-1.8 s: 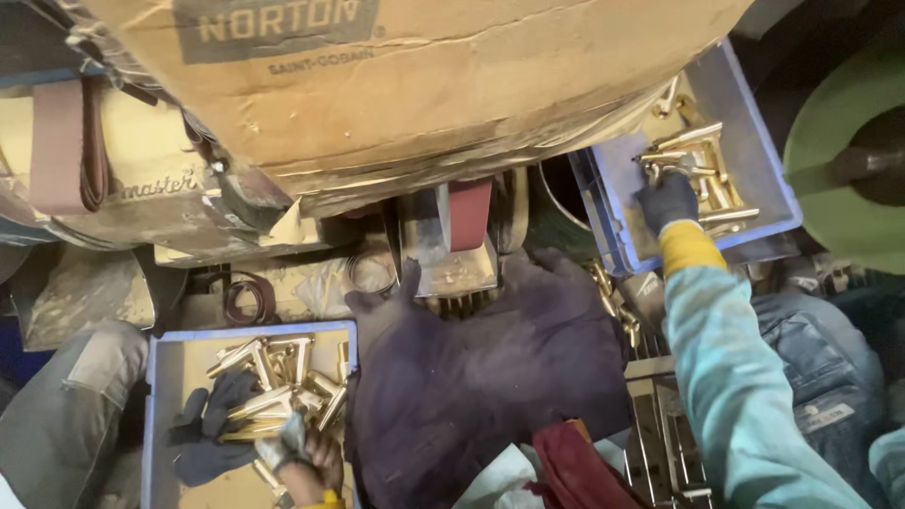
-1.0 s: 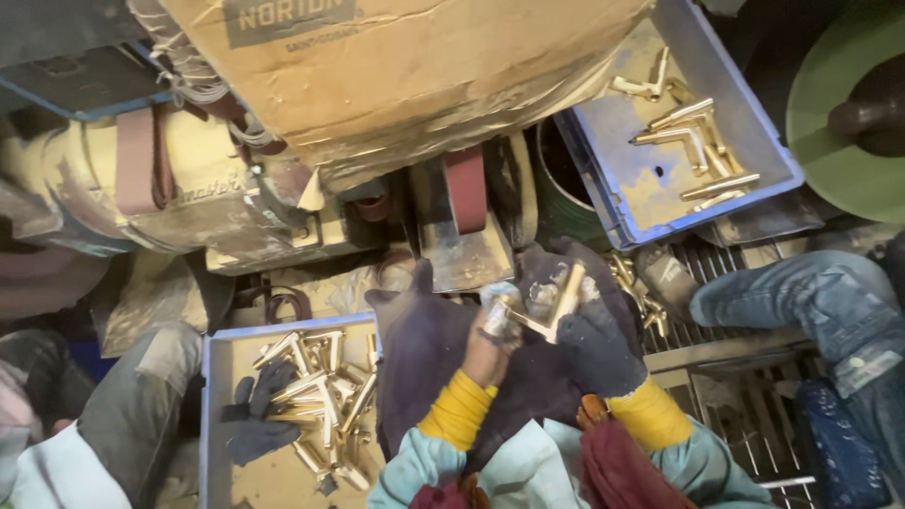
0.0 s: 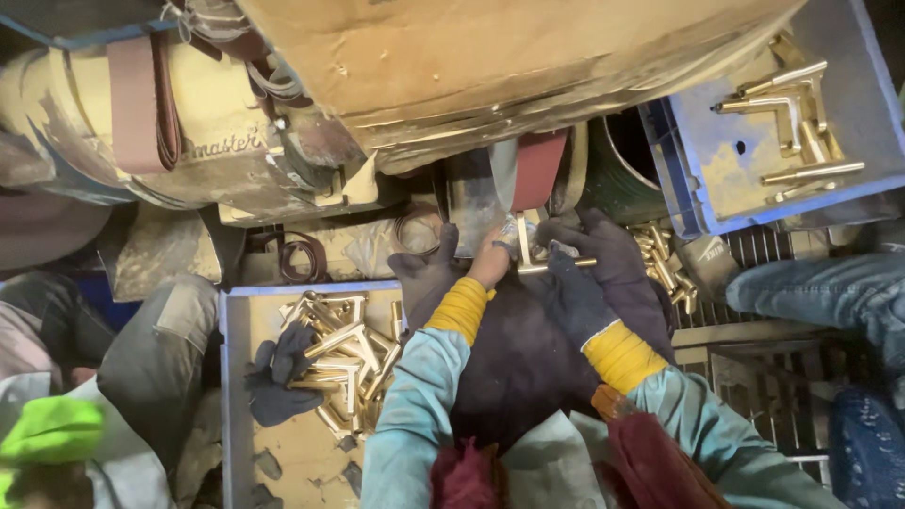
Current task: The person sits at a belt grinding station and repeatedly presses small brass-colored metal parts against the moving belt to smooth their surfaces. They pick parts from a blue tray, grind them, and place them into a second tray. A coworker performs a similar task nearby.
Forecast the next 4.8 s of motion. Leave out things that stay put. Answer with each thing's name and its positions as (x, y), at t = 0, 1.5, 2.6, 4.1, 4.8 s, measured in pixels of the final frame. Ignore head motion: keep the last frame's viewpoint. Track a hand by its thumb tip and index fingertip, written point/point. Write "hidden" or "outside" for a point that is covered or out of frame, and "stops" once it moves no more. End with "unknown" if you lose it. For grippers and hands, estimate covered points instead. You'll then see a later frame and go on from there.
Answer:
L-shaped brass handle: (534, 264) (571, 283) (502, 226) (558, 269) (545, 207)
left hand: (510, 237)/(519, 225) (516, 276)/(518, 261) (475, 239)/(477, 233) (500, 282)/(497, 257) (488, 225)/(492, 215)
right hand: (561, 254)/(549, 246) (591, 254)/(569, 241) (520, 197)/(513, 192) (580, 296)/(568, 281) (556, 207)/(548, 220)

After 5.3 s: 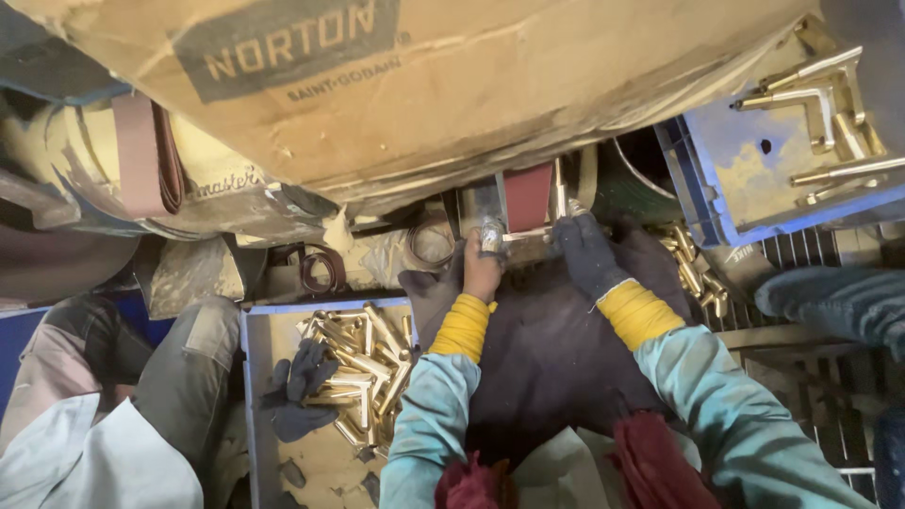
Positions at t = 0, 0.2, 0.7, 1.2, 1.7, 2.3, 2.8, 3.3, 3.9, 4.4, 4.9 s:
L-shaped brass handle: (552, 223) (546, 224) (526, 232) (520, 231) (544, 226) (522, 235) (541, 227) (566, 209) (582, 203) (589, 205) (548, 288)
left hand: (494, 240)/(496, 236) (491, 234)/(493, 227) (484, 238)/(488, 229) (481, 235)/(483, 227) (488, 249)/(482, 242) (481, 235)/(486, 229) (491, 230)/(494, 213) (526, 242)/(527, 227) (536, 245)/(541, 234) (535, 244)/(535, 222) (492, 286)/(497, 275)
right hand: (561, 228)/(556, 227) (556, 215)/(549, 226) (548, 223)/(541, 226) (542, 224)/(536, 217) (561, 243)/(550, 237) (553, 230)/(546, 231) (561, 231)/(553, 229) (567, 218)/(564, 219) (575, 225)/(571, 209) (583, 233)/(574, 226) (578, 297)/(565, 274)

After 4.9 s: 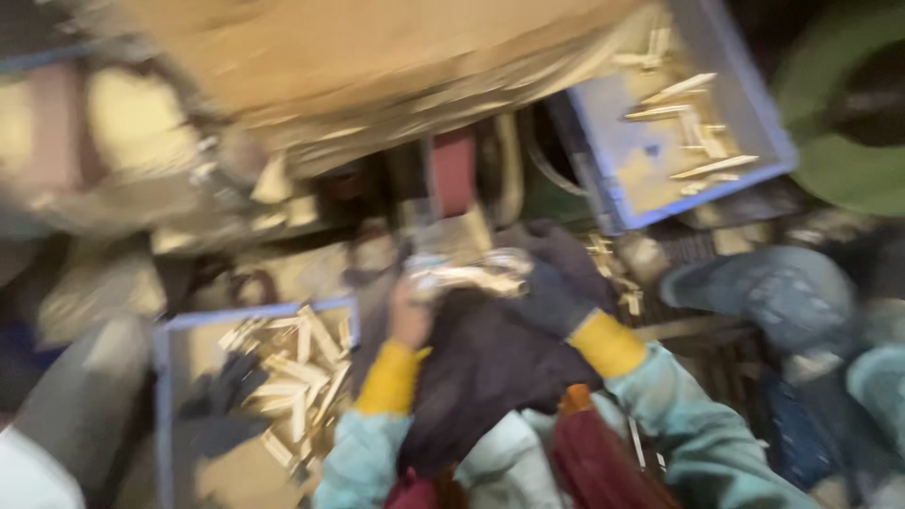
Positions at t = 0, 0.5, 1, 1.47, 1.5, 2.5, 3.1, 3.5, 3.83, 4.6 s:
L-shaped brass handle: (478, 277) (260, 375) (253, 391) stops
L-shaped brass handle: (714, 167) (714, 167) (714, 167) (700, 173) (699, 173) (674, 204) (520, 309) (476, 279) (476, 274) (482, 235)
L-shaped brass handle: hidden hidden (699, 143) (661, 150) stops
left hand: (426, 283)/(431, 274) (414, 235)/(375, 263) (320, 318)/(336, 311) (312, 337)/(333, 331) (316, 336)/(335, 330) (419, 309)/(436, 303) (494, 303)/(484, 272) (451, 253)/(455, 236) (453, 248)/(457, 229) (454, 229)/(463, 226)
right hand: (505, 283)/(492, 261) (640, 167)/(645, 162) (635, 170)/(643, 171) (698, 183)/(717, 170) (696, 188)/(715, 172) (665, 204)/(676, 194) (527, 298)/(515, 279) (495, 282)/(483, 275) (485, 274)/(477, 264) (485, 224)/(475, 226)

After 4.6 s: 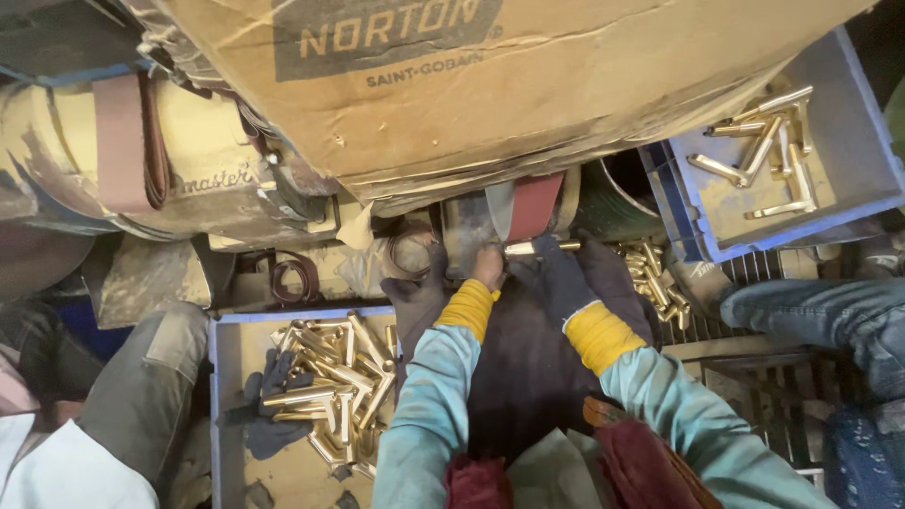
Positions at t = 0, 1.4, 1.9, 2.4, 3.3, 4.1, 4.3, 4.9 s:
L-shaped brass handle: (537, 247) (521, 242) (497, 248) (522, 243) (575, 325) (541, 234) (539, 231) (532, 236)
left hand: (504, 236)/(513, 232) (494, 252)/(498, 249) (469, 260)/(471, 255) (492, 258)/(497, 250) (511, 328)/(502, 298) (481, 245)/(488, 237) stops
right hand: (543, 238)/(531, 238) (527, 228)/(521, 214) (502, 232)/(502, 219) (551, 208)/(536, 215) (584, 327)/(575, 292) (548, 230)/(539, 232) stops

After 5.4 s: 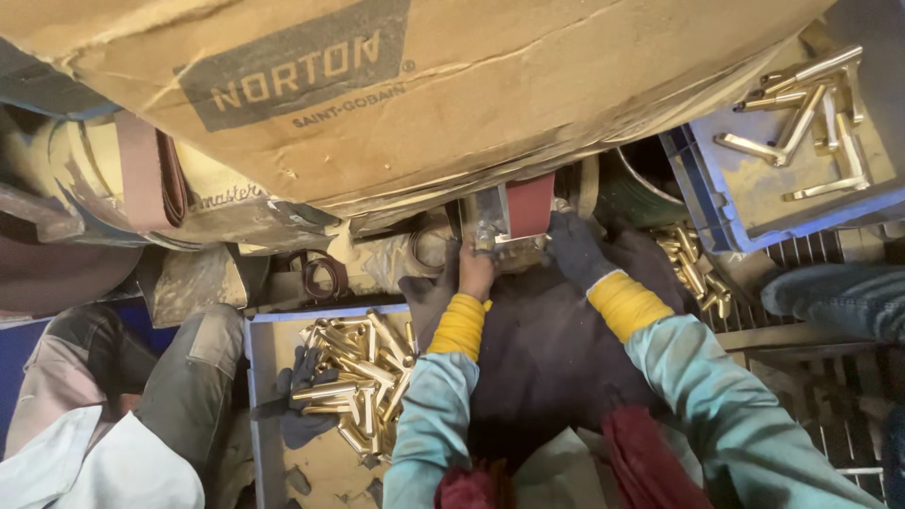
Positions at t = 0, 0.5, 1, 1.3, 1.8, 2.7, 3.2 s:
L-shaped brass handle: (526, 238) (518, 238) (547, 232) (544, 223) (527, 237) (573, 205) (585, 203)
left hand: (489, 249)/(490, 235) (484, 242)/(486, 229) (494, 253)/(487, 248) (489, 244)/(487, 245) (486, 243)/(489, 232) (526, 247)/(529, 239) (533, 244)/(537, 239)
right hand: (552, 220)/(542, 225) (548, 217)/(537, 218) (564, 239)/(554, 233) (557, 223)/(545, 223) (556, 218)/(544, 226) (569, 222)/(567, 223) (578, 222)/(572, 221)

